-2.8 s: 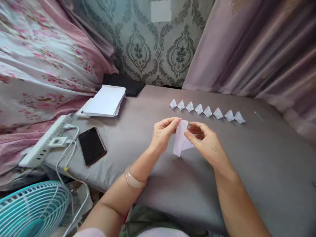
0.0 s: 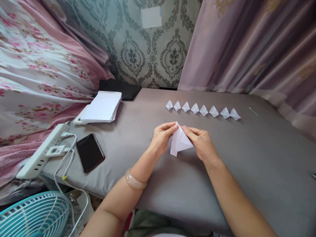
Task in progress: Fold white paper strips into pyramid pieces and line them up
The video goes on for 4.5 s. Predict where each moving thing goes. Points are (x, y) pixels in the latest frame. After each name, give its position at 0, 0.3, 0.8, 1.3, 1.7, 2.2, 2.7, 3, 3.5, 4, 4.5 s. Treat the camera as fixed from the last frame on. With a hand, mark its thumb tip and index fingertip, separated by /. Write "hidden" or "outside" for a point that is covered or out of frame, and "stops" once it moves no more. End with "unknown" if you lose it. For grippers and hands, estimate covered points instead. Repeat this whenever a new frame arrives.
folded white paper piece: (179, 140) (179, 143) (180, 148) (183, 151) (183, 152) (200, 157) (203, 134) (206, 140) (201, 148) (185, 144) (175, 141)
left hand: (179, 126)/(177, 124) (180, 127)/(177, 126) (179, 126)/(177, 129) (182, 132)/(179, 134) (181, 134)/(178, 137) (185, 141)/(193, 138) (196, 146)/(190, 147) (198, 150)/(192, 150) (192, 140)/(192, 134) (182, 128)/(182, 128) (176, 124)/(174, 123)
right hand: (183, 128)/(178, 127) (180, 127)/(178, 128) (179, 129)/(177, 133) (179, 134)/(179, 137) (179, 138)/(180, 139) (191, 140)/(190, 143) (220, 131)/(200, 133) (207, 135)/(203, 134) (201, 139)/(209, 150) (186, 135)/(190, 130) (179, 130)/(176, 125)

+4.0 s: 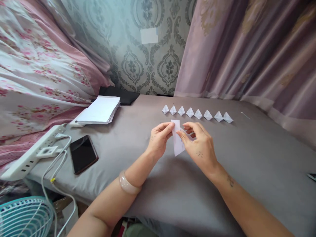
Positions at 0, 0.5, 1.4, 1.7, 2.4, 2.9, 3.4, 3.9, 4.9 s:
folded white paper piece: (178, 140) (168, 138) (168, 138) (167, 139) (170, 135) (169, 138) (171, 139) stops
left hand: (174, 125)/(175, 126) (169, 121)/(168, 122) (168, 121)/(170, 121) (166, 120)/(167, 123) (171, 123)/(172, 119) (171, 123)/(172, 119) (173, 124)/(173, 121) (173, 125)/(174, 120) (175, 124)/(177, 120)
right hand: (179, 131)/(182, 127) (172, 127)/(169, 123) (171, 127)/(169, 121) (169, 127)/(166, 122) (172, 126)/(168, 120) (173, 124)/(168, 120) (175, 124)/(172, 122) (176, 124)/(173, 120) (174, 122)/(173, 123)

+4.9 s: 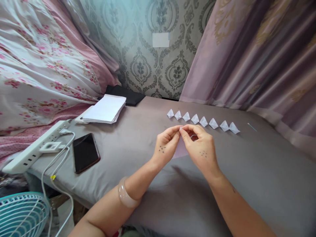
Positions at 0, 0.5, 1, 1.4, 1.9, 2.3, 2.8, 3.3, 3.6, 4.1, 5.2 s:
left hand: (184, 132)/(186, 128) (183, 132)/(182, 129) (184, 133)/(184, 129) (185, 134)/(183, 129) (181, 130)/(180, 130) (179, 129)/(179, 130) (174, 124)/(174, 126) (177, 126)/(176, 127) (178, 127)/(178, 128) (186, 136)/(182, 137) (176, 128)/(175, 130)
right hand: (183, 130)/(181, 130) (184, 129)/(182, 131) (185, 130)/(182, 130) (184, 131)/(182, 131) (182, 133)/(179, 132) (179, 131)/(178, 135) (178, 136)/(177, 133) (173, 137)/(173, 132) (179, 131)/(177, 130) (185, 127)/(183, 124) (177, 132)/(174, 127)

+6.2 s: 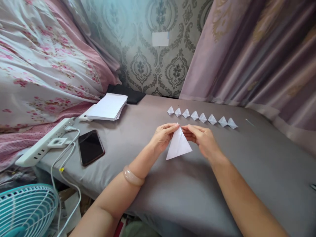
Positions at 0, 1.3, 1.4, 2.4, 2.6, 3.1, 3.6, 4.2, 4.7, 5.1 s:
folded white paper piece: (178, 145) (181, 152) (182, 153) (193, 144) (191, 145) (182, 131) (184, 137) (182, 138) (184, 139) (179, 139)
left hand: (181, 125)/(178, 127) (185, 133)/(181, 136) (185, 133)/(181, 137) (190, 139)/(190, 141) (189, 142)/(190, 140) (179, 136)/(182, 135) (179, 134)/(179, 130) (183, 135)/(183, 130) (180, 136)/(187, 130) (180, 132)/(179, 130)
right hand: (186, 126)/(180, 128) (181, 136)/(180, 139) (181, 137)/(181, 140) (195, 130)/(194, 133) (194, 131)/(192, 133) (182, 136)/(191, 125) (191, 137)/(187, 134) (190, 140)/(187, 129) (192, 142)/(185, 128) (192, 142)/(185, 132)

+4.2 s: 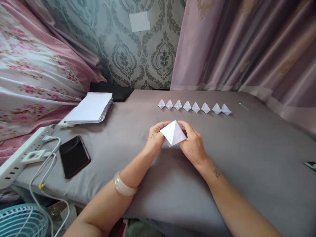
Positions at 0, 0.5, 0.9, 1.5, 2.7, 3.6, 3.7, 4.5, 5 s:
left hand: (173, 130)/(173, 123) (169, 131)/(176, 124) (171, 126)/(169, 124) (171, 130)/(170, 131) (167, 133)/(170, 134) (159, 130)/(168, 128) (164, 136)/(174, 133) (165, 139)/(176, 133) (171, 141)/(172, 137)
right hand: (181, 134)/(177, 122) (184, 136)/(175, 122) (183, 135)/(176, 126) (179, 129)/(177, 130) (177, 141)/(174, 136) (184, 146)/(172, 142) (183, 146)/(172, 142) (182, 135)/(173, 130) (183, 144)/(173, 138)

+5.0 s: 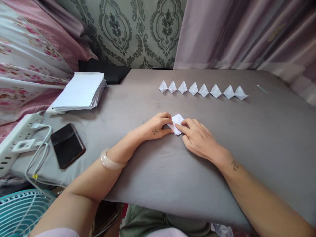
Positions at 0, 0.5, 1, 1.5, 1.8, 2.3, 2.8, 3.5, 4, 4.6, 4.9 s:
folded white paper piece: (177, 124) (177, 124) (178, 124) (179, 124) (180, 125) (175, 124) (175, 124) (173, 128) (179, 108) (178, 116) (177, 118)
left hand: (174, 131)/(174, 126) (170, 122)/(167, 123) (168, 120)/(166, 123) (168, 120)/(176, 116) (167, 123)/(180, 122) (168, 120)/(166, 118) (168, 121)/(166, 121) (175, 114)/(171, 103) (175, 115)/(172, 114) (176, 118)/(176, 119) (171, 118)/(173, 119)
right hand: (187, 135)/(175, 127) (187, 123)/(185, 127) (188, 122)/(191, 128) (188, 122)/(192, 127) (194, 119)/(191, 117) (178, 128)/(175, 120) (178, 121)/(176, 124) (182, 122)/(181, 123) (183, 117)/(183, 116) (186, 119)/(185, 115) (187, 121)/(183, 122)

